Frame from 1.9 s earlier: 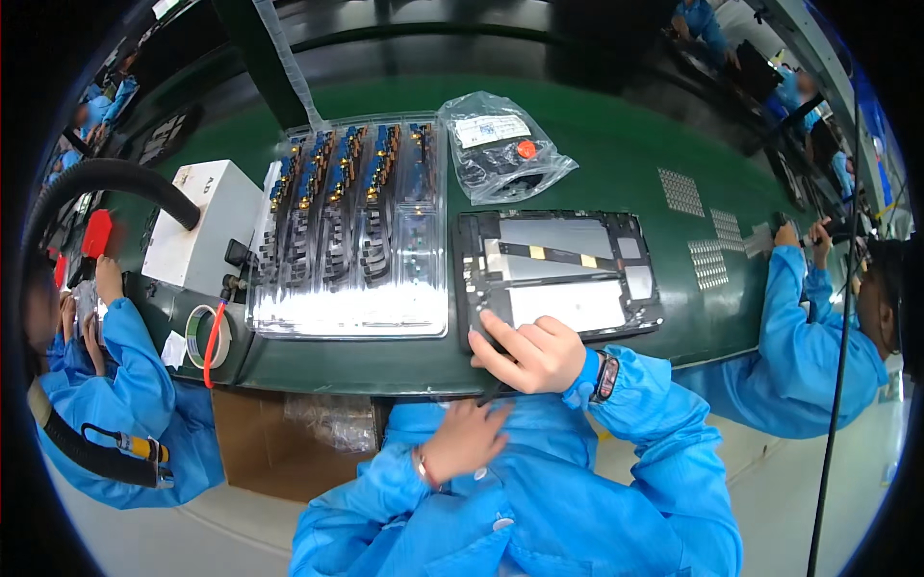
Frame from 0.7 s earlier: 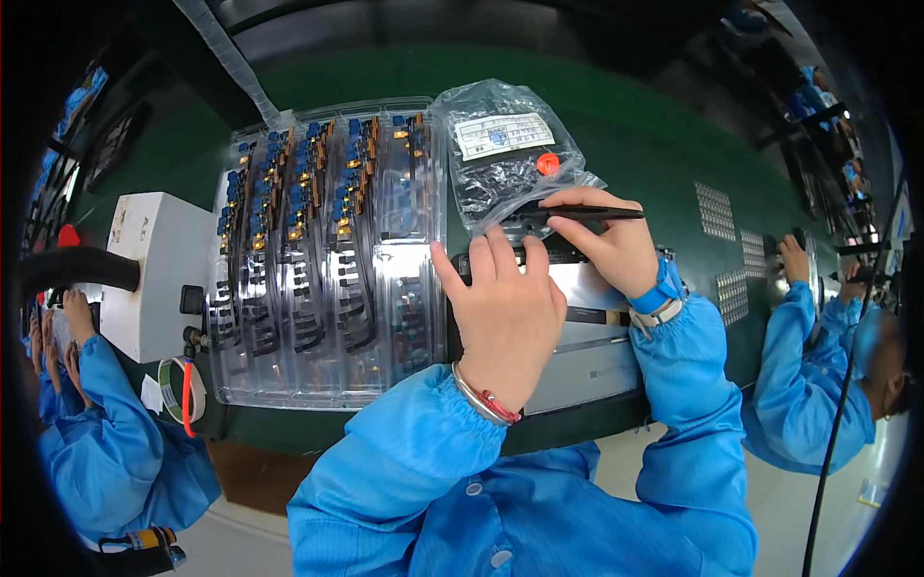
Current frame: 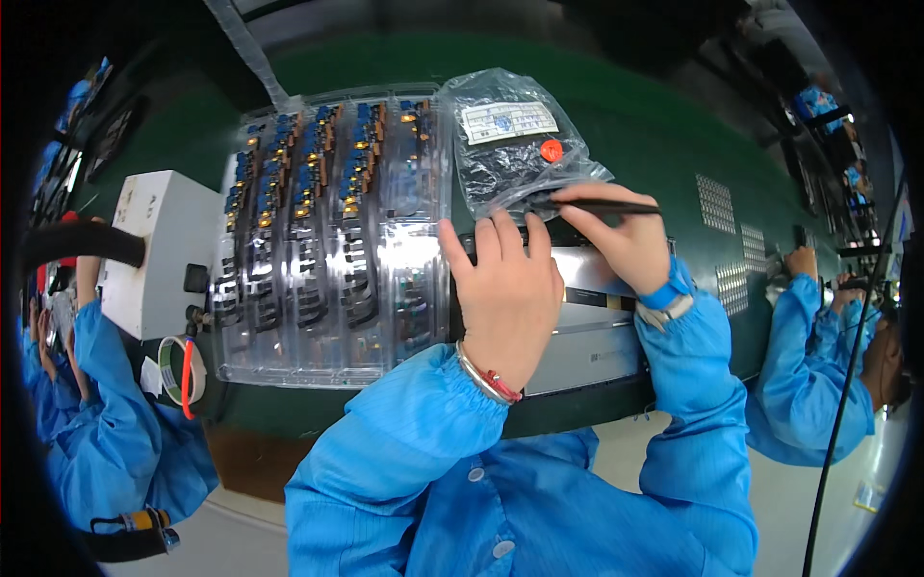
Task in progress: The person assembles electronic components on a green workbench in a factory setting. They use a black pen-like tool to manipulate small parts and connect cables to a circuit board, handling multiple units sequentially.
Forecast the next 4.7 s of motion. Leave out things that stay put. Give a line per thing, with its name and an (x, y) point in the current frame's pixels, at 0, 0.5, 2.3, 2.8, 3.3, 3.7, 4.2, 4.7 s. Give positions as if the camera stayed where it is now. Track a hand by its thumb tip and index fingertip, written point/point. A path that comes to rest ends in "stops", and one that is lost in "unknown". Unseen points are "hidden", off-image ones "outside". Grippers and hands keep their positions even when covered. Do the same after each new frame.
black tweezers: (599, 206) (413, 468) (632, 237) (642, 243) (664, 238) (689, 289) (685, 337) (670, 417)
left hand: (538, 260)/(530, 220) (320, 447)/(341, 443) (555, 275)/(563, 233) (567, 283)/(568, 230) (560, 281)/(568, 228) (536, 420)/(558, 387) (385, 110)/(383, 100) (389, 75)/(378, 61)
right hand: (567, 214)/(561, 196) (412, 475)/(377, 458) (604, 243)/(601, 231) (608, 247)/(607, 231) (640, 231)/(633, 226) (685, 295)/(680, 282) (715, 328)/(706, 305) (638, 376)/(618, 354)

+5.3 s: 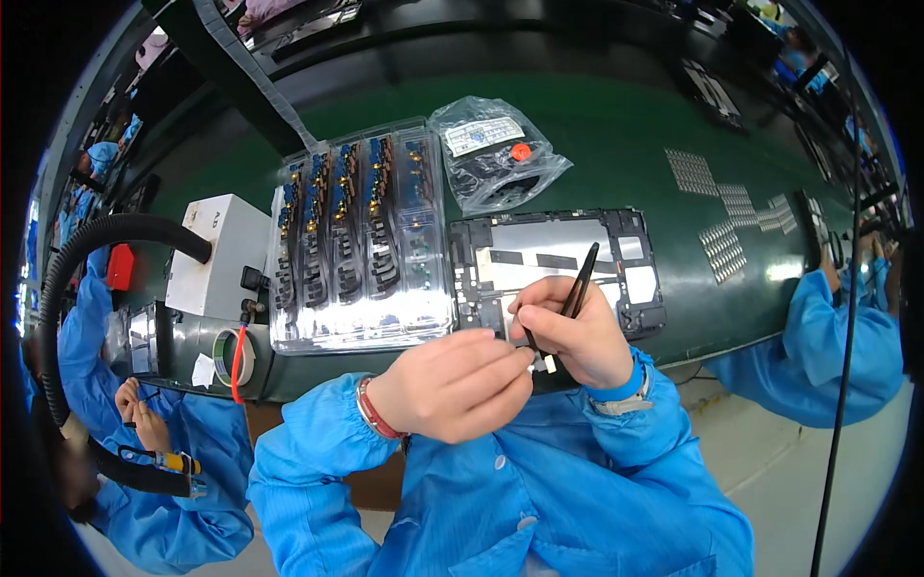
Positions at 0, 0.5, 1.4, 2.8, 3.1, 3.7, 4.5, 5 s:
black tweezers: (580, 284) (604, 370) (553, 382) (583, 439) (586, 443) (601, 412) (617, 221) (581, 259)
black flex cable with blue connector: (533, 346) (548, 288) (493, 346) (510, 364) (498, 394) hidden hidden hidden
left hand: (514, 377)/(520, 373) (527, 338)/(540, 322) (326, 454)/(322, 452) (498, 366)/(488, 356) (462, 392)/(466, 384) (369, 345)/(375, 332) (504, 295)/(506, 236) (532, 253)/(531, 211)
right hand: (523, 308)/(508, 299) (547, 349)/(546, 324) (510, 383)/(506, 370) (503, 393)/(511, 371) (501, 410)/(503, 393) (523, 392)/(524, 380) (607, 207)/(600, 192) (573, 238)/(564, 221)

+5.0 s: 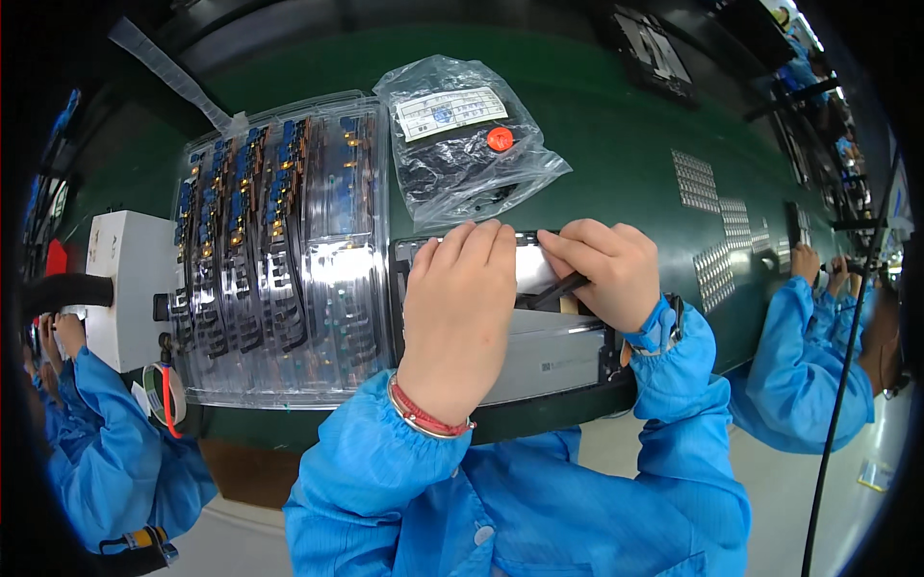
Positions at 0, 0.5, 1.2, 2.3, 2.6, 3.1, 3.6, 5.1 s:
black tweezers: (560, 290) (561, 288) (658, 277) (679, 271) (690, 269) (694, 261) (696, 263) (662, 243)
left hand: (500, 281)/(505, 227) (503, 277)/(511, 214) (513, 276)/(548, 211) (516, 289)/(542, 205) (514, 288)/(541, 208) (516, 290)/(540, 223) (516, 280)/(542, 231) (534, 290)/(539, 279)
right hand: (553, 259)/(545, 239) (557, 271)/(546, 244) (638, 273)/(637, 243) (633, 265)/(634, 243) (644, 266)/(651, 235) (645, 256)/(650, 233) (645, 252)/(650, 231) (624, 245)/(633, 235)

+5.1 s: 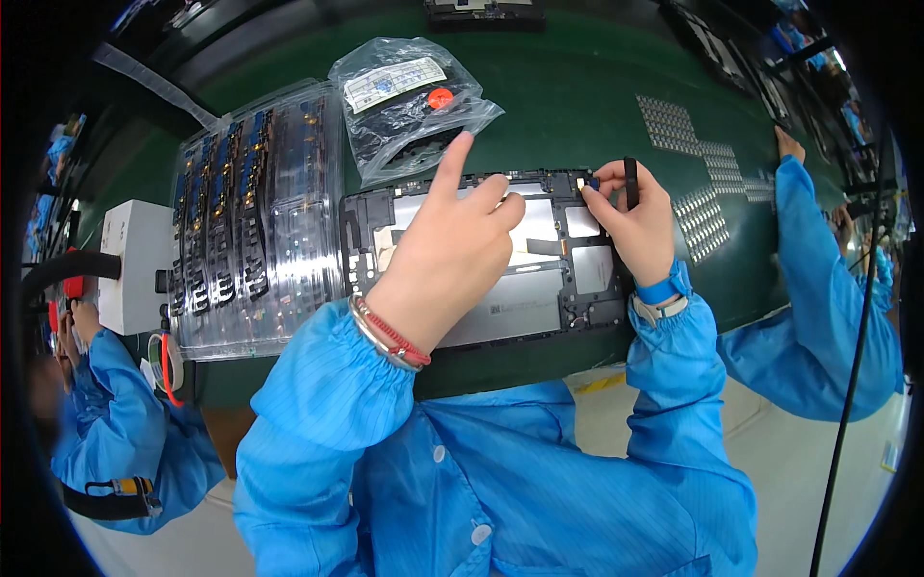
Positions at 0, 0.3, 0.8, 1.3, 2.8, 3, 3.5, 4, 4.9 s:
black tweezers: (631, 185) (629, 181) (533, 221) (514, 247) (717, 288) (545, 196) (519, 240) (637, 258) (661, 16)
open tablet chassis: (508, 263) (508, 263) (480, 265) (480, 277) (550, 491) (458, 291) (456, 276) (457, 276) outside
black flex cable with blue connector: (546, 196) (560, 195) (510, 201) hidden hidden hidden hidden (533, 214) hidden
left hand: (485, 234)/(493, 226) (496, 231)/(503, 222) (494, 421)/(538, 411) (456, 390)/(486, 355) (553, 399)/(569, 361) (536, 356)/(543, 322) (495, 451)/(523, 420) (391, 396)/(366, 364) (415, 420)/(420, 408)
right hand: (589, 190)/(599, 180) (587, 191)/(597, 177) (554, 207)/(512, 173) (529, 230)/(503, 203) (631, 230)/(582, 75) (574, 208)/(518, 151) (531, 234)/(494, 199) (623, 265)/(624, 230) (616, 3)/(620, 8)

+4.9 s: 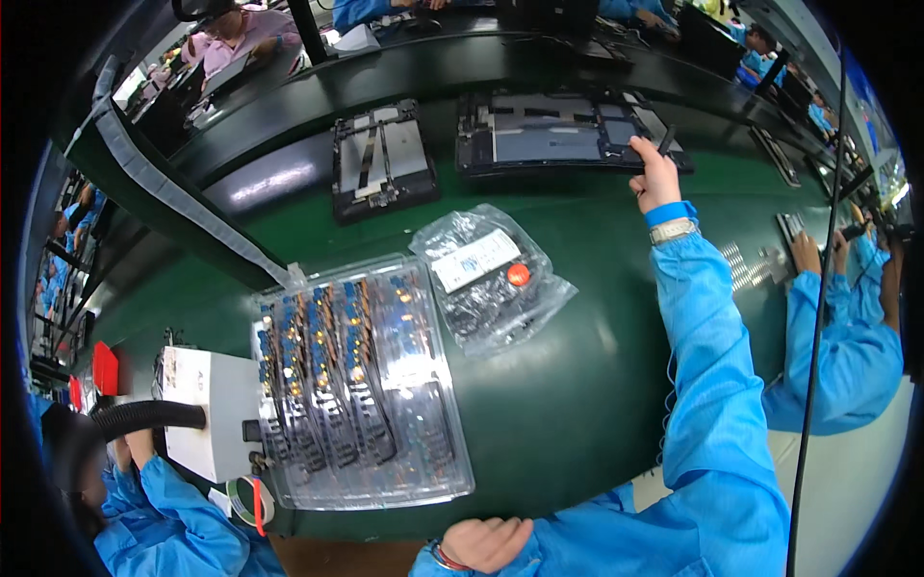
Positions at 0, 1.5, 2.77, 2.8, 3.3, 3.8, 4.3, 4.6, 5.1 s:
black tweezers: (666, 141) (660, 149) (675, 438) (675, 437) (682, 434) (627, 457) (665, 422) (672, 419) (720, 461)
open tablet chassis: (563, 134) (489, 165) stops
open tablet chassis: (645, 115) (612, 126) (542, 400) (540, 406) (580, 460) (585, 404) (565, 402) (562, 404) (551, 425)
left hand: (515, 532)/(522, 522) (508, 518)/(511, 515) (548, 497)/(502, 420) (539, 499)/(494, 431) (522, 502)/(510, 440) (542, 500)/(551, 475) (530, 490)/(535, 480) (529, 490)/(535, 487) (471, 510)/(483, 504)
right hand: (630, 139)/(630, 138) (637, 146)/(637, 154) (663, 439)/(633, 385) (666, 455)/(634, 398) (645, 462)/(630, 425) (603, 458)/(598, 441) (653, 425)/(673, 382) (657, 422)/(669, 384) (690, 444)/(684, 418)

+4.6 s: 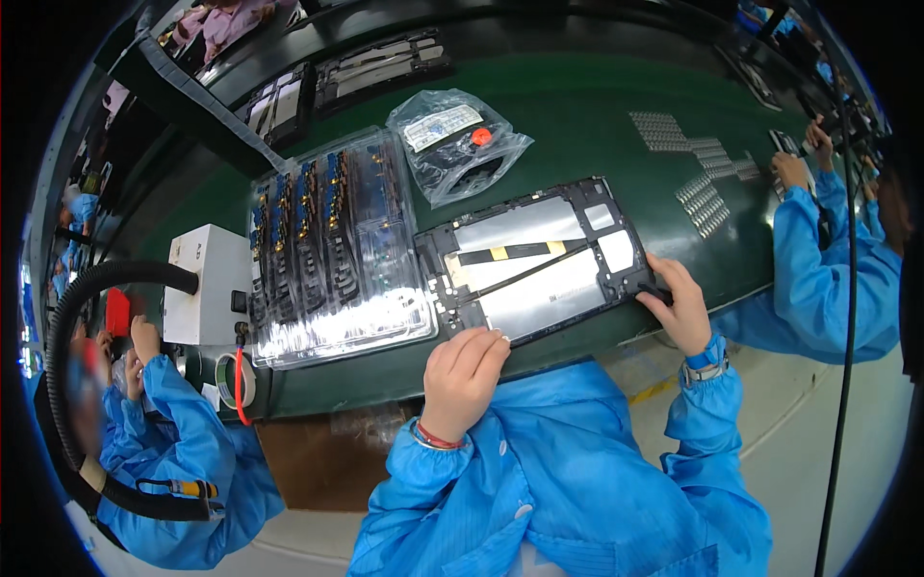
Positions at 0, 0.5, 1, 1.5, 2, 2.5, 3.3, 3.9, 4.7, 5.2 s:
black tweezers: (657, 293) (710, 326) (526, 194) (522, 181) (532, 176) (534, 178) (522, 173) (557, 397) (253, 461) (581, 388)
left hand: (501, 352)/(504, 342) (436, 366)/(446, 353) (379, 362)/(388, 345) (337, 342)/(332, 327) (350, 362)/(348, 355) (361, 375)/(357, 365) (370, 361)/(363, 357) (420, 419)/(419, 425) (252, 474)/(245, 459) (439, 426)/(442, 413)
right hand: (641, 297)/(650, 254) (670, 299)/(663, 275) (507, 206)/(492, 182) (497, 187)/(490, 168) (503, 185)/(497, 170) (506, 186)/(498, 169) (499, 181)/(494, 167) (542, 415)/(522, 408) (237, 473)/(244, 477) (573, 404)/(553, 398)

